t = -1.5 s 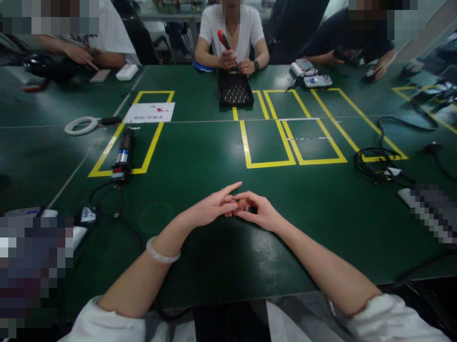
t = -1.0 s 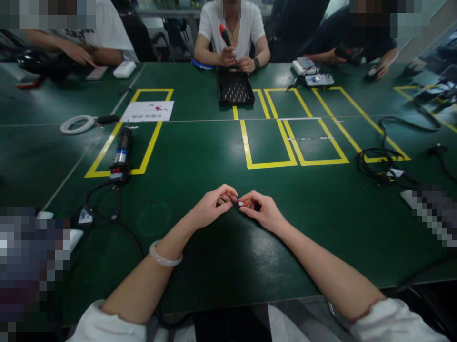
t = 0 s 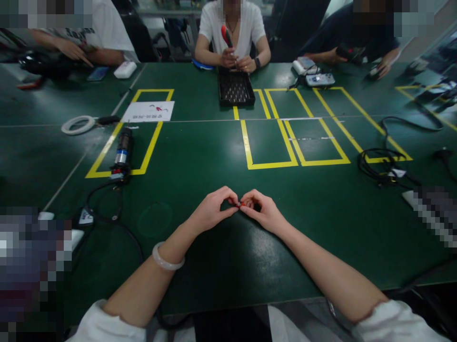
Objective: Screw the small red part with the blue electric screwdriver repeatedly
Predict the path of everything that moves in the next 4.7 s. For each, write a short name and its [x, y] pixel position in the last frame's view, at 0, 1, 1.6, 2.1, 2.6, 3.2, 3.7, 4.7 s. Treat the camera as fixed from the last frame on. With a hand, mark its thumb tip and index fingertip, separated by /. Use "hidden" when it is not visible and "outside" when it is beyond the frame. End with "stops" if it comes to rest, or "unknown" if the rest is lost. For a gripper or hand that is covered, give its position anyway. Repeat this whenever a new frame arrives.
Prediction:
blue and black electric screwdriver: [122, 154] [122, 154] [122, 154] [121, 154] [158, 163] [222, 179] [231, 181] [180, 162]
small red part: [239, 204] [238, 204] [239, 204] [239, 204] [237, 204] [241, 198] [238, 201] [181, 184]
left hand: [237, 208]/[238, 205] [236, 208]/[238, 199] [235, 205]/[234, 194] [146, 169]/[126, 157] unknown

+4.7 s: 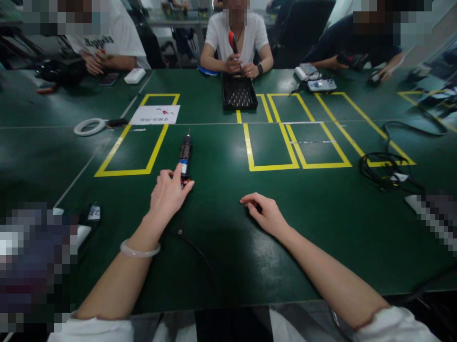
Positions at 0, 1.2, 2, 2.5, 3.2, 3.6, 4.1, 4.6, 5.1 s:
blue and black electric screwdriver: [184, 161] [116, 160] [116, 160] [116, 160] [116, 160] [116, 160] [117, 158] [155, 168] [233, 182]
small red part: [185, 183] hidden [234, 199] [237, 205] [237, 203] [236, 203] [237, 204] [237, 204] [241, 200]
right hand: [249, 205]/[241, 203] [247, 203]/[240, 203] [237, 199]/[237, 198] [239, 202]/[240, 200] [238, 207]/[239, 202] [239, 207]/[240, 201] [239, 208]/[240, 202] [239, 208]/[240, 202] [243, 205]/[243, 201]

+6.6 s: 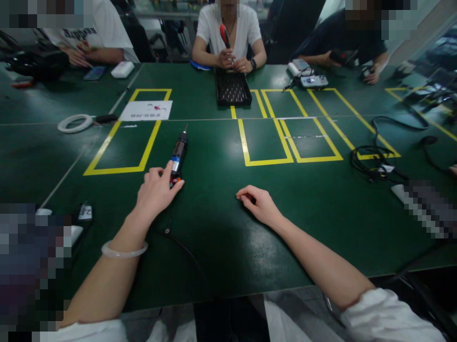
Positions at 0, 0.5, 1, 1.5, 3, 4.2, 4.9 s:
blue and black electric screwdriver: [177, 160] [117, 154] [115, 155] [115, 155] [115, 155] hidden [153, 162]
small red part: [178, 181] [120, 172] [118, 172] [113, 171] [233, 199] stops
left hand: [184, 180]/[172, 162] [129, 172]/[111, 161] [129, 174]/[111, 169] [125, 171]/[112, 172] [235, 202]/[234, 199] unknown
right hand: [244, 197]/[237, 198] [241, 199]/[236, 200] [241, 200]/[235, 201] [240, 200]/[235, 201] [235, 201]/[238, 199] stops

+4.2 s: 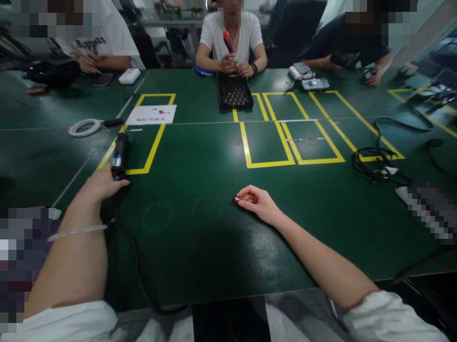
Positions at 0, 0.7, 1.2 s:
blue and black electric screwdriver: hidden [158, 164] [221, 171]
small red part: [236, 199] [236, 200] [243, 193]
right hand: [237, 203]/[238, 198] [237, 203]/[238, 198] [244, 195]/[246, 192]

